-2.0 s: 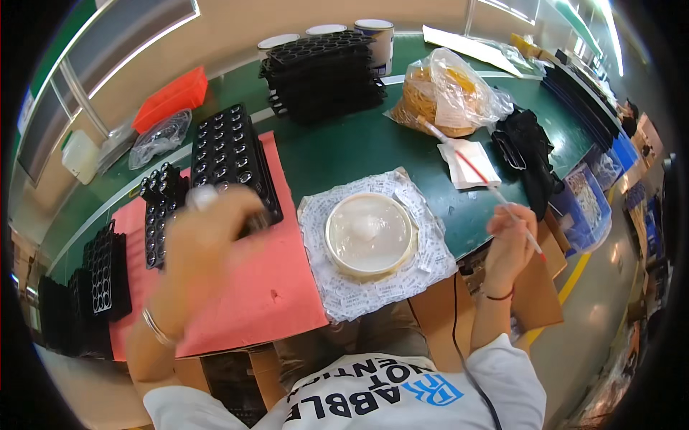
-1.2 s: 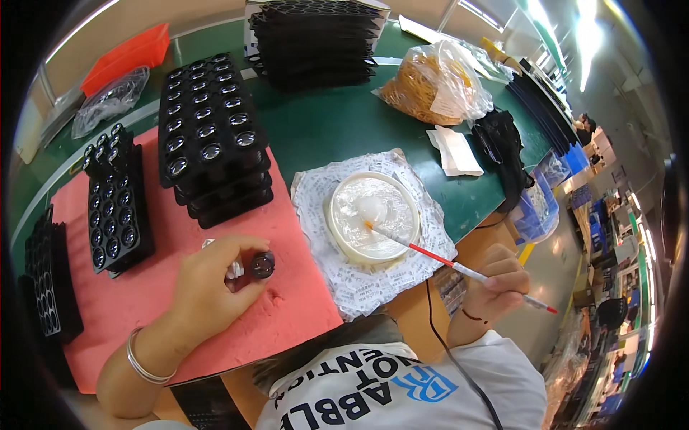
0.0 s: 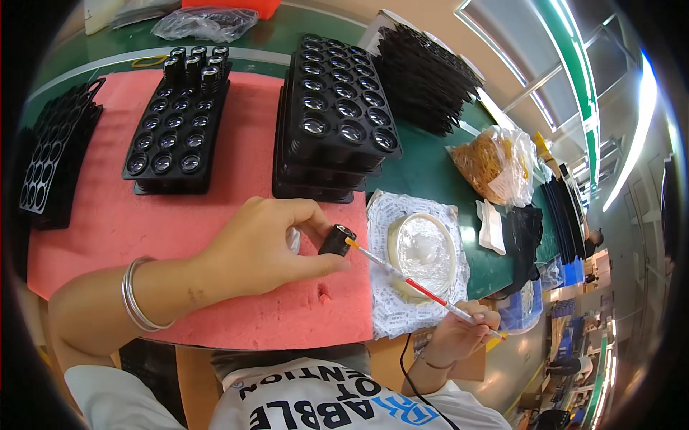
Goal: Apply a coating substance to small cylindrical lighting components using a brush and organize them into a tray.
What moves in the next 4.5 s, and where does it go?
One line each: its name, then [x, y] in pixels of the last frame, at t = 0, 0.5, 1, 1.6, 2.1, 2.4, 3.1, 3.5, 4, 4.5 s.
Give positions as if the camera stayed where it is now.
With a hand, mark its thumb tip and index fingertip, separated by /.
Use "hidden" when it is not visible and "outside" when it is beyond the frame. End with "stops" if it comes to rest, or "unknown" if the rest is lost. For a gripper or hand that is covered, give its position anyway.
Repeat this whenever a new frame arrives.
red and silver paintbrush: [426, 292] [430, 286] [432, 294] [429, 287] [454, 288] [500, 258] [497, 246] [493, 250] [490, 252] [495, 258]
black cylindrical light component: [337, 241] [341, 234] [339, 230] [343, 232] [345, 234] [351, 250] [185, 78] [182, 76] hidden hidden
black perforated tray cover: [342, 92] [342, 92] [342, 92] [342, 92] [342, 92] [342, 92] [342, 92] [342, 92] [349, 71] [395, 11]
left hand: [336, 267]/[322, 243] [337, 258]/[334, 235] [341, 254]/[332, 232] [340, 261]/[332, 237] [333, 258]/[343, 233] [343, 276]/[346, 231] [187, 93]/[175, 85] [188, 84]/[163, 81] [385, 104]/[296, 65] [404, 55]/[348, 20]
right hand: [486, 331]/[477, 320] [486, 326]/[477, 316] [495, 335]/[480, 326] [491, 327]/[480, 320] [497, 324]/[484, 313] [521, 309]/[511, 294] [518, 286]/[511, 274] [511, 286]/[506, 276] [509, 293]/[503, 281] [514, 296]/[507, 284]

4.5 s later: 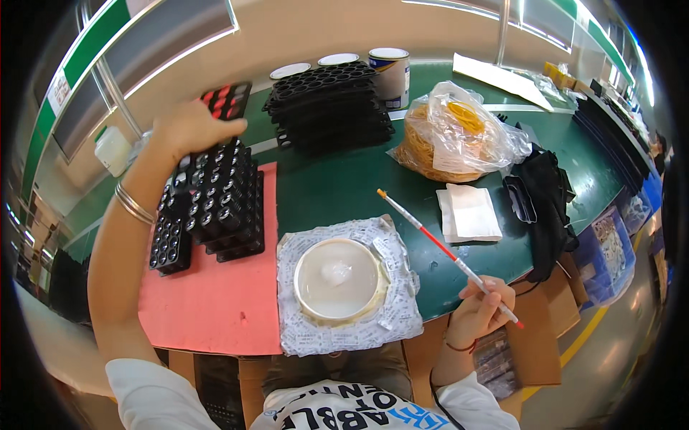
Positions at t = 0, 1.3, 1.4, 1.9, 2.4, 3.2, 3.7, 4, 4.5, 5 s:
red and silver paintbrush: [452, 256] [462, 244] [478, 238] [434, 316] [379, 341] [391, 281] [397, 276] [419, 306] [378, 274] [382, 248]
black cylindrical light component: hidden [194, 229] [196, 227] [241, 297] [248, 297] [249, 279] [245, 283] stops
round white dish of coating: [338, 279] [338, 279] [338, 279] [338, 279] [338, 279] [338, 279] [338, 279] [338, 279] [332, 263] [330, 222]
printed white paper sheet: [347, 288] [347, 288] [347, 288] [347, 288] [347, 288] [347, 288] [347, 288] [347, 288] [332, 278] [325, 237]
black perforated tray cover: [221, 105] [314, 79] stops
left hand: [243, 130]/[210, 131] [194, 240]/[176, 235] [203, 237]/[184, 227] [239, 300]/[230, 286] [245, 304]/[238, 289] [246, 295]/[248, 283] stops
right hand: [497, 299]/[489, 283] [509, 280]/[497, 271] [523, 271]/[510, 265] [508, 366]/[483, 345] [413, 408]/[414, 375] [434, 340]/[427, 330] [381, 376]/[369, 354] [453, 385]/[433, 358] [400, 306]/[401, 291] [402, 293]/[403, 270]

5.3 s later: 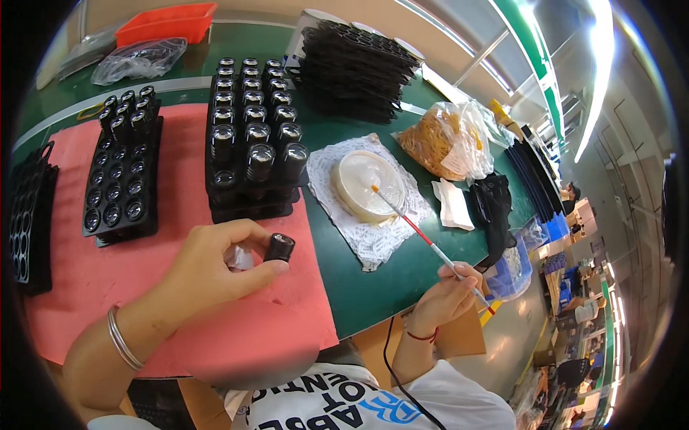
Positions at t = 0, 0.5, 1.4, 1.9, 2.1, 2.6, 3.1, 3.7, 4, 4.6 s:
red and silver paintbrush: [433, 246] [426, 243] [386, 275] [389, 272] [397, 265] [405, 263] [404, 260] [435, 243] [440, 255] [410, 256]
black cylindrical light component: [279, 248] [278, 248] [278, 242] [281, 241] [279, 237] [189, 146] [100, 129] stops
left hand: [280, 270]/[272, 251] [279, 269]/[271, 251] [282, 265]/[273, 248] [276, 257]/[278, 241] [277, 256]/[279, 240] [193, 182]/[188, 140] [102, 132]/[90, 130] [105, 140]/[94, 133] [104, 141]/[94, 131] [156, 138]/[140, 133]
right hand: [477, 284]/[458, 269] [477, 272]/[456, 262] [466, 299]/[450, 289] [465, 297]/[448, 288] [468, 296]/[454, 292] [471, 301]/[458, 299] [469, 295]/[452, 292] [487, 294]/[469, 279] [493, 292]/[473, 278] [457, 292]/[443, 277]

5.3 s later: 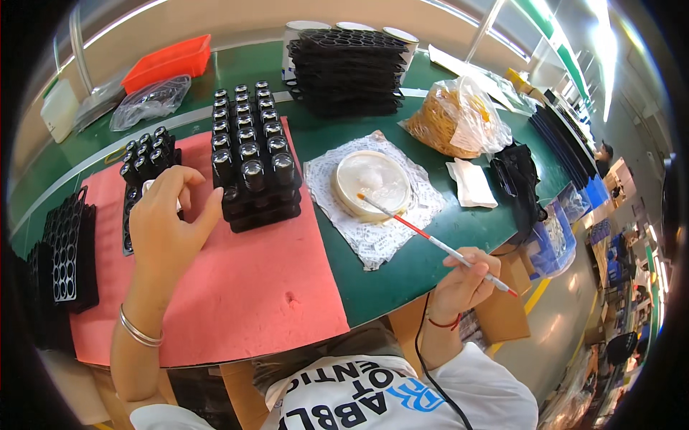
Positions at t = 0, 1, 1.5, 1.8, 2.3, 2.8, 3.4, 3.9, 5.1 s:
red and silver paintbrush: [433, 240] [429, 177] [416, 214] [443, 215] [435, 205] [431, 218] [431, 209] [432, 204] [392, 260]
black cylindrical light component: [222, 164] [222, 164] [222, 164] [222, 164] [221, 165] [272, 261] [277, 259] [280, 246] [279, 243]
round white dish of coating: [371, 185] [382, 165] [362, 172] stops
printed white paper sheet: [371, 199] [383, 177] [363, 187] stops
left hand: [210, 192]/[195, 185] [203, 199]/[194, 190] [202, 199]/[193, 191] [205, 194]/[193, 184] [225, 175]/[209, 164] [271, 273]/[262, 250] [279, 272]/[274, 252] [281, 266]/[274, 248] [287, 264]/[276, 247]
right hand: [485, 267]/[468, 256] [448, 186]/[442, 182] [448, 214]/[437, 218] [478, 241]/[463, 234] [493, 232]/[472, 222] [479, 236]/[460, 231] [488, 234]/[466, 225] [499, 225]/[478, 221] [471, 274]/[458, 266]

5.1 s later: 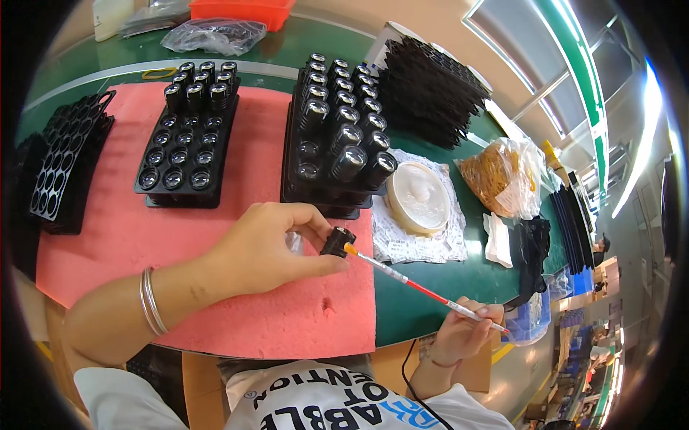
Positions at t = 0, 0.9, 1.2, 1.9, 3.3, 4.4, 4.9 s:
red and silver paintbrush: [424, 290] [429, 286] [432, 287] [426, 289] [441, 287] [445, 290] [472, 260]
black cylindrical light component: [338, 243] [343, 244] [344, 244] [339, 240] [230, 77] hidden [213, 109]
black cylindrical light component: [348, 163] [348, 163] [348, 163] [348, 163] [348, 163] [348, 163] [351, 177]
left hand: [340, 268]/[326, 245] [338, 267]/[338, 244] [338, 266]/[343, 243] [343, 268]/[331, 240] [237, 98]/[220, 81] [304, 159]/[285, 137] [331, 198]/[327, 173]
right hand: [493, 322]/[482, 312] [496, 315]/[483, 309] [496, 318]/[484, 312] [491, 325]/[480, 314] [498, 319]/[484, 320] [497, 327]/[485, 319] [499, 304]/[492, 287]

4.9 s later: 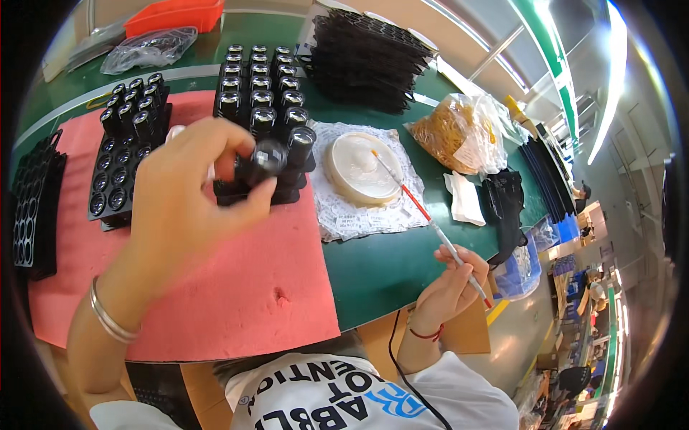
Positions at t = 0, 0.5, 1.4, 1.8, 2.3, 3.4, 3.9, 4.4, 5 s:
red and silver paintbrush: [433, 225] [424, 237] [428, 257] [403, 265] [401, 261] [401, 263] [404, 263] [405, 270] [406, 262]
black cylindrical light component: [265, 161] [285, 259] [293, 220] [292, 227] [290, 224] [291, 229] stops
left hand: [254, 187]/[241, 163] [271, 270]/[264, 248] [291, 245]/[282, 220] [297, 252]/[278, 231] [294, 249]/[284, 229] [299, 255]/[281, 231] [294, 245]/[290, 229] [297, 251]/[282, 227] [295, 242]/[296, 229]
right hand: [471, 268]/[461, 251] [470, 273]/[453, 259] [489, 288]/[478, 286] [477, 293]/[464, 284] [474, 288]/[461, 279] [478, 292]/[465, 283] [470, 292]/[462, 290] [478, 295]/[466, 289] [477, 288]/[464, 285]

